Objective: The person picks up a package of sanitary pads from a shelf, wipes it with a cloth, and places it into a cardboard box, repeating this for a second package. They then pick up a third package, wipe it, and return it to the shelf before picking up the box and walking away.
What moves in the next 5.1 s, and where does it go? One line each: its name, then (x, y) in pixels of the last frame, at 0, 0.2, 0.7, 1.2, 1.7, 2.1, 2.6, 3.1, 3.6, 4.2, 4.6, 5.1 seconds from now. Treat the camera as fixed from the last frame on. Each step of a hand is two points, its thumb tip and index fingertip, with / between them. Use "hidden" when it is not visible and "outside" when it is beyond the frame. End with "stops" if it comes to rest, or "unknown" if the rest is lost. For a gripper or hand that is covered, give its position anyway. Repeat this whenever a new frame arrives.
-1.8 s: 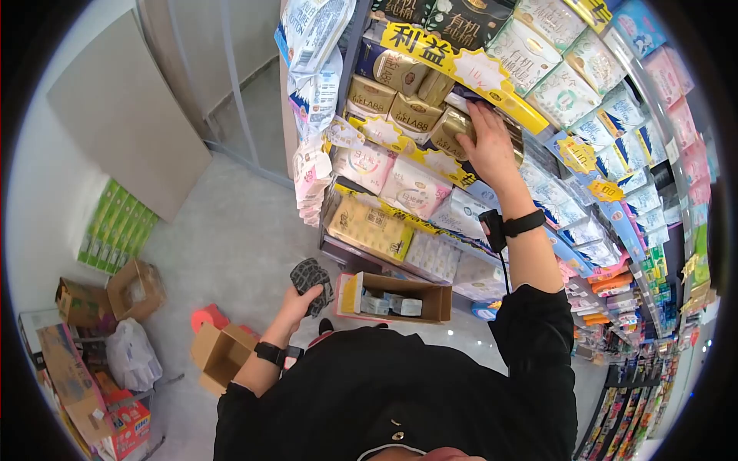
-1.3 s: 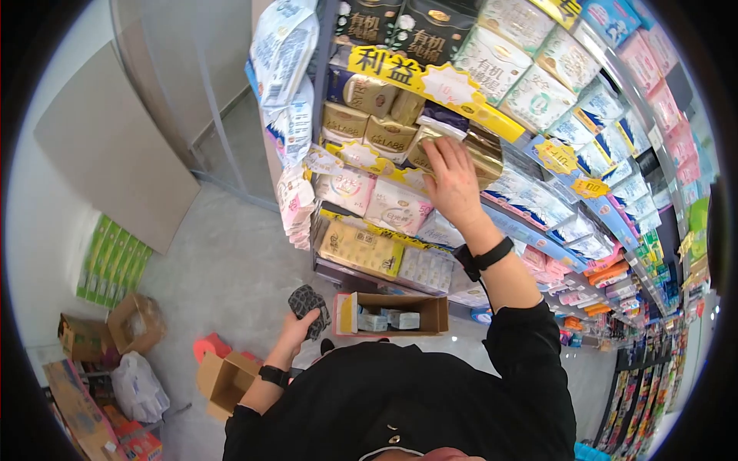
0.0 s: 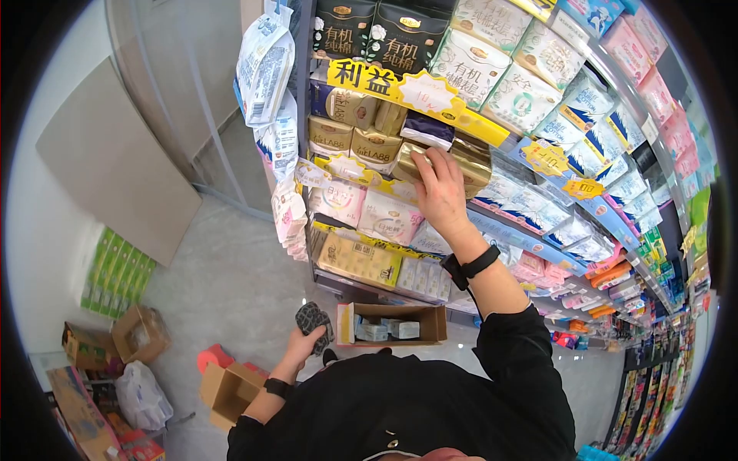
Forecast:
dark grey checked cloth: (314, 324) (313, 326) (310, 336) (310, 330) (336, 327) (376, 335) (403, 349) (348, 359) (344, 356) (385, 349) stops
gold and navy pad package: (413, 165) (411, 165) (406, 167) (410, 166) (430, 238) (437, 288) (434, 291) (348, 299) (342, 300) (383, 280) (385, 268) (383, 271)
gold and navy pad package: (474, 171) (474, 171) (474, 171) (474, 171) (474, 171) (474, 171) (474, 171) (459, 181) (479, 188) (416, 297) (406, 299) (398, 306)
left hand: (322, 329)/(320, 323) (324, 330)/(323, 325) (320, 339)/(316, 332) (320, 336)/(313, 331) (332, 325)/(336, 321) (373, 296)/(384, 289) (421, 322)/(421, 306) (347, 328)/(349, 316) (342, 327)/(342, 315) (392, 312)/(395, 300) stops
right hand: (423, 183)/(418, 156) (424, 183)/(417, 157) (418, 176)/(414, 152) (425, 173)/(423, 153) (452, 230)/(460, 205) (454, 271)/(452, 251) (448, 261)/(448, 238) (472, 197)/(480, 169) (491, 203)/(506, 183) (427, 275)/(427, 264) (411, 281)/(414, 268) (404, 288)/(405, 274)

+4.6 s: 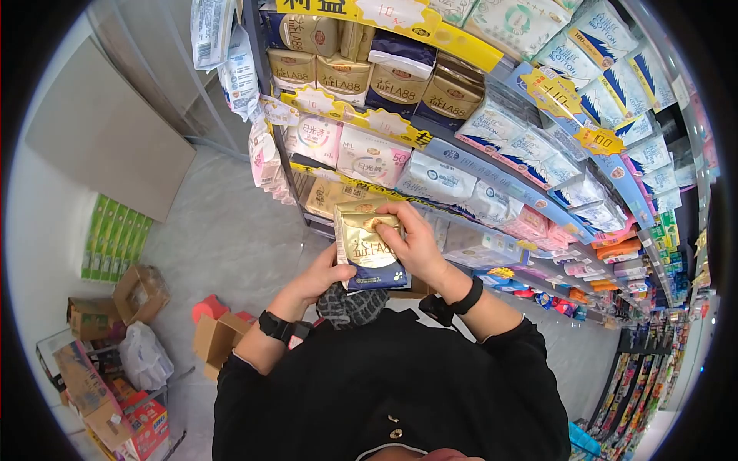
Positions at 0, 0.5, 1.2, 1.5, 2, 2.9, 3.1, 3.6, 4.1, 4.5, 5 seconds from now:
dark grey checked cloth: (351, 307) (352, 309) (338, 315) (332, 318) (329, 322) (330, 322) (333, 312) (345, 299) (323, 300) (296, 301) (307, 298)
gold and navy pad package: (352, 212) (352, 216) (335, 219) (323, 221) (319, 227) (321, 225) (322, 215) (343, 215) (316, 241) (281, 248) (293, 245)
gold and navy pad package: (374, 250) (366, 258) (344, 261) (334, 265) (330, 269) (334, 268) (342, 258) (385, 255) (474, 111) (464, 78) (464, 59)
left hand: (354, 266)/(362, 240) (355, 269)/(363, 246) (328, 276)/(343, 250) (319, 281)/(331, 255) (315, 286)/(328, 263) (318, 286)/(330, 260) (330, 278)/(332, 244) (347, 255)/(353, 237) (309, 262)/(320, 251) (274, 265)/(292, 265) (286, 262)/(300, 260)
right hand: (380, 229)/(384, 213) (371, 237)/(373, 220) (447, 103)/(455, 72) (442, 97)/(449, 61) (448, 98)/(447, 69) (438, 125)/(446, 85) (378, 263)/(373, 227) (398, 263)/(392, 236) (499, 104)/(495, 110) (493, 87)/(493, 80) (499, 76)/(502, 64)

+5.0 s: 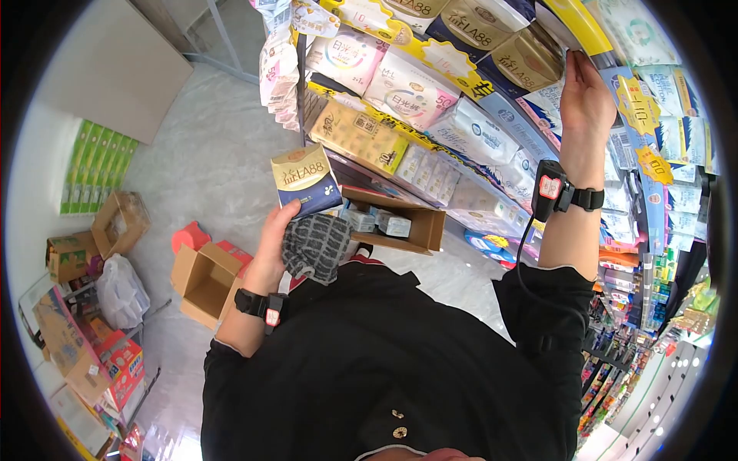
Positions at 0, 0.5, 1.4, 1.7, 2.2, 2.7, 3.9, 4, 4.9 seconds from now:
dark grey checked cloth: (315, 247) (318, 249) (315, 251) (311, 252) (312, 253) hidden (396, 265) (400, 263) (347, 263)
gold and navy pad package: (306, 180) (308, 185) (304, 187) (297, 189) (297, 190) hidden (460, 163) (519, 123) (548, 44)
gold and navy pad package: (507, 9) (507, 9) outside outside outside outside outside stops
right hand: (585, 61)/(588, 51) (561, 65)/(567, 45) (515, 22)/(527, 3) (515, 9)/outside (528, 10)/(537, 12) (537, 7)/(546, 4) (491, 169)/(478, 164) (553, 143)/(534, 146) (563, 56)/(535, 53)

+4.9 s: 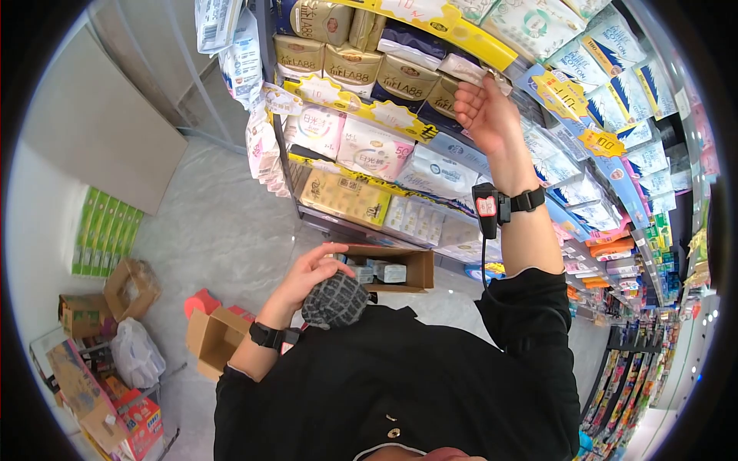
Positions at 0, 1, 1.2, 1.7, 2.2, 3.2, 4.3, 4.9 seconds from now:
dark grey checked cloth: (334, 301) (324, 303) (324, 297) (337, 258) (386, 175) (424, 123) (406, 118) (395, 143)
gold and navy pad package: (473, 73) (501, 90) (501, 90) (501, 90) (501, 90) (484, 80) (473, 78) (470, 74)
gold and navy pad package: (412, 45) (409, 44) (410, 42) (426, 59) (432, 57) (452, 54) (443, 48) (426, 42)
left hand: (337, 266)/(347, 248) (323, 269)/(332, 253) (322, 262)/(330, 245) (343, 216)/(349, 198) (406, 131)/(404, 102) (443, 86)/(429, 35) (425, 69)/(401, 30) (412, 95)/(378, 49)
right hand: (486, 80)/(461, 86) (424, 71)/(437, 49) (431, 68)/(439, 54) (463, 73)/(463, 72) (459, 74)/(465, 64) (509, 95)/(521, 91) (496, 91)/(508, 86) (499, 95)/(506, 87)

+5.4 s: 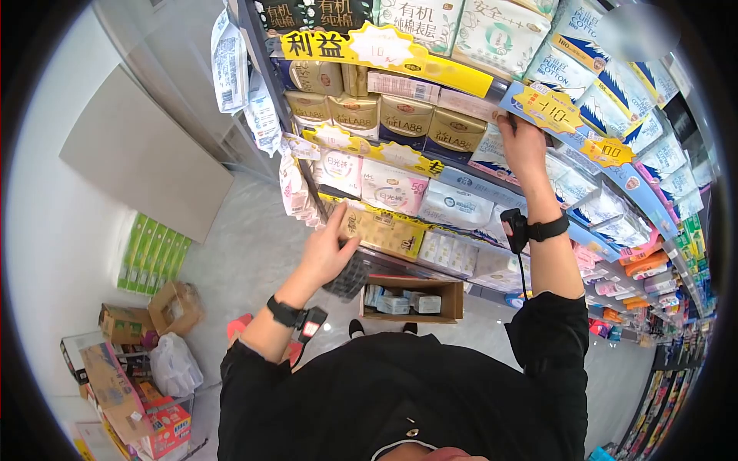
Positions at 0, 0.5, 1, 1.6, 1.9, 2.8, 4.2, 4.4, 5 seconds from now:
dark grey checked cloth: (347, 277) (306, 313) (303, 317) (315, 322) (322, 317) (310, 324) (422, 330) (432, 336) (513, 354)
left hand: (356, 241)/(340, 201) (294, 283)/(280, 263) (294, 285)/(285, 268) (306, 292)/(299, 280) (316, 288)/(309, 276) (303, 295)/(296, 285) (427, 299)/(430, 282) (431, 325)/(436, 302) (509, 362)/(509, 343)
right hand: (499, 118)/(507, 110) (503, 129)/(516, 116) (476, 129)/(493, 119) (469, 126)/(488, 115) (469, 129)/(487, 115) (454, 119)/(488, 99) (431, 314)/(426, 301) (440, 322)/(435, 312) (522, 369)/(524, 347)

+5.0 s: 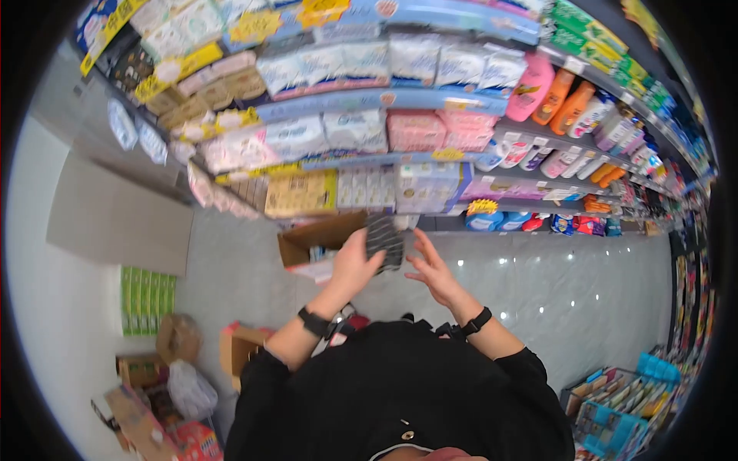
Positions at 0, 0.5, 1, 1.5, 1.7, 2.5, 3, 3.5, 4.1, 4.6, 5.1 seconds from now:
dark grey checked cloth: (384, 242) (470, 283) (460, 340) (449, 351) (451, 357) (442, 298) (435, 224) (458, 230) (482, 236) (466, 223) (489, 211)
white and blue pad packages: hidden hidden hidden hidden hidden (321, 238) (406, 224) (440, 206) (446, 219) (437, 196) (456, 213)
left hand: (382, 253)/(372, 230) (383, 272)/(382, 259) (339, 244)/(335, 242) (368, 252)/(370, 244) (370, 250)/(371, 243) (323, 246)/(318, 233) (396, 247)/(381, 203) (441, 232)/(433, 194) (435, 230)/(407, 183) (434, 224)/(423, 190) (439, 241)/(462, 193)
right hand: (411, 260)/(415, 237) (474, 276)/(467, 274) (461, 334)/(459, 337) (449, 346)/(449, 350) (450, 352)/(449, 355) (437, 294)/(438, 293) (436, 216)/(422, 209) (455, 241)/(463, 208) (491, 209)/(466, 204) (456, 239)/(474, 204) (484, 212)/(496, 183)

